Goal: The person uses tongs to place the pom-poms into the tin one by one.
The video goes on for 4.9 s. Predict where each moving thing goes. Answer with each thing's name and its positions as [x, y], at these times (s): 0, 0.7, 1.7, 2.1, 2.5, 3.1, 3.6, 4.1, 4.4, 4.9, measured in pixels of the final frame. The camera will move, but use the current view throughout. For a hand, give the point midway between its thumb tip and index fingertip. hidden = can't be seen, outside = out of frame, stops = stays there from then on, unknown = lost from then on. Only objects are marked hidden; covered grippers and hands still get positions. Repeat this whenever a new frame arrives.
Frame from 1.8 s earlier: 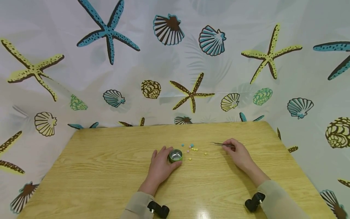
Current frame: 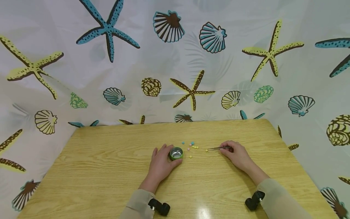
metal tweezers: [219, 148] [215, 144] [194, 147] [192, 148] [191, 148] [198, 147] [204, 148] [204, 151] stops
yellow pom-pom: [207, 150] [203, 145] [181, 148] [179, 150] hidden hidden hidden hidden hidden hidden
right hand: [207, 144] [203, 141] [184, 144] [181, 145] [181, 146] [187, 144] [192, 146] [192, 148] stops

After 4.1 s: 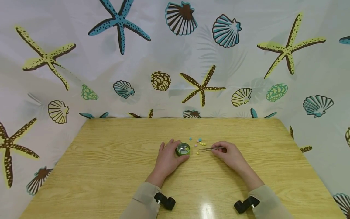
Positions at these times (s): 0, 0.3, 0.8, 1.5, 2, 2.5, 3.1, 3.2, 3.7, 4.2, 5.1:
metal tweezers: [212, 148] [210, 149] [211, 149] [211, 148] [206, 143] [201, 144] [199, 144] [199, 144] [206, 138] [209, 137] [212, 138]
yellow pom-pom: [197, 153] [197, 153] [198, 152] [198, 150] [194, 145] [188, 145] [186, 149] hidden hidden hidden hidden
right hand: [199, 145] [199, 145] [199, 146] [199, 144] [195, 141] [190, 140] [188, 140] [189, 140] [194, 136] [197, 134] [200, 136]

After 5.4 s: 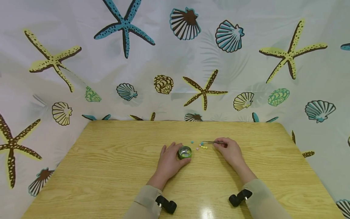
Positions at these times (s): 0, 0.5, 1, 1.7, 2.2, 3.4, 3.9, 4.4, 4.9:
metal tweezers: [214, 142] [215, 142] [216, 143] [217, 142] [212, 140] [200, 148] [206, 138] [204, 139] [204, 140]
larger blue pom-pom: [202, 144] [203, 144] [204, 144] [205, 142] [200, 140] [187, 153] hidden hidden hidden
right hand: [201, 139] [202, 140] [202, 140] [203, 139] [199, 138] [189, 144] [194, 136] stops

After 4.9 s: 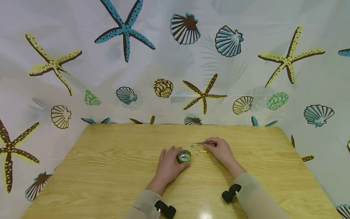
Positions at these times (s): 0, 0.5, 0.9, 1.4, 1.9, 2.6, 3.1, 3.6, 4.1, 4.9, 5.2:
metal tweezers: [203, 144] [204, 144] [204, 143] [205, 142] [202, 146] [200, 151] [205, 146] [212, 145] stops
right hand: [192, 140] [192, 140] [193, 140] [193, 140] [191, 143] [189, 147] [193, 144] [200, 143] stops

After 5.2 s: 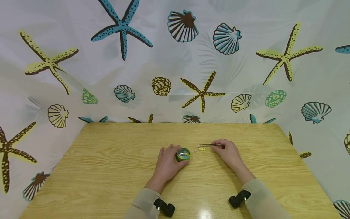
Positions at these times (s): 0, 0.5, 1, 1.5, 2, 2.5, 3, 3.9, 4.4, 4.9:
metal tweezers: [211, 145] [211, 144] [210, 144] [207, 143] [201, 147] [199, 149] [205, 146] [209, 147] stops
pink pom-pom: [199, 147] [199, 146] [198, 144] [193, 144] [188, 148] [185, 153] hidden hidden hidden hidden
right hand: [199, 141] [199, 141] [198, 141] [195, 141] [190, 144] [189, 146] [194, 143] [197, 144] stops

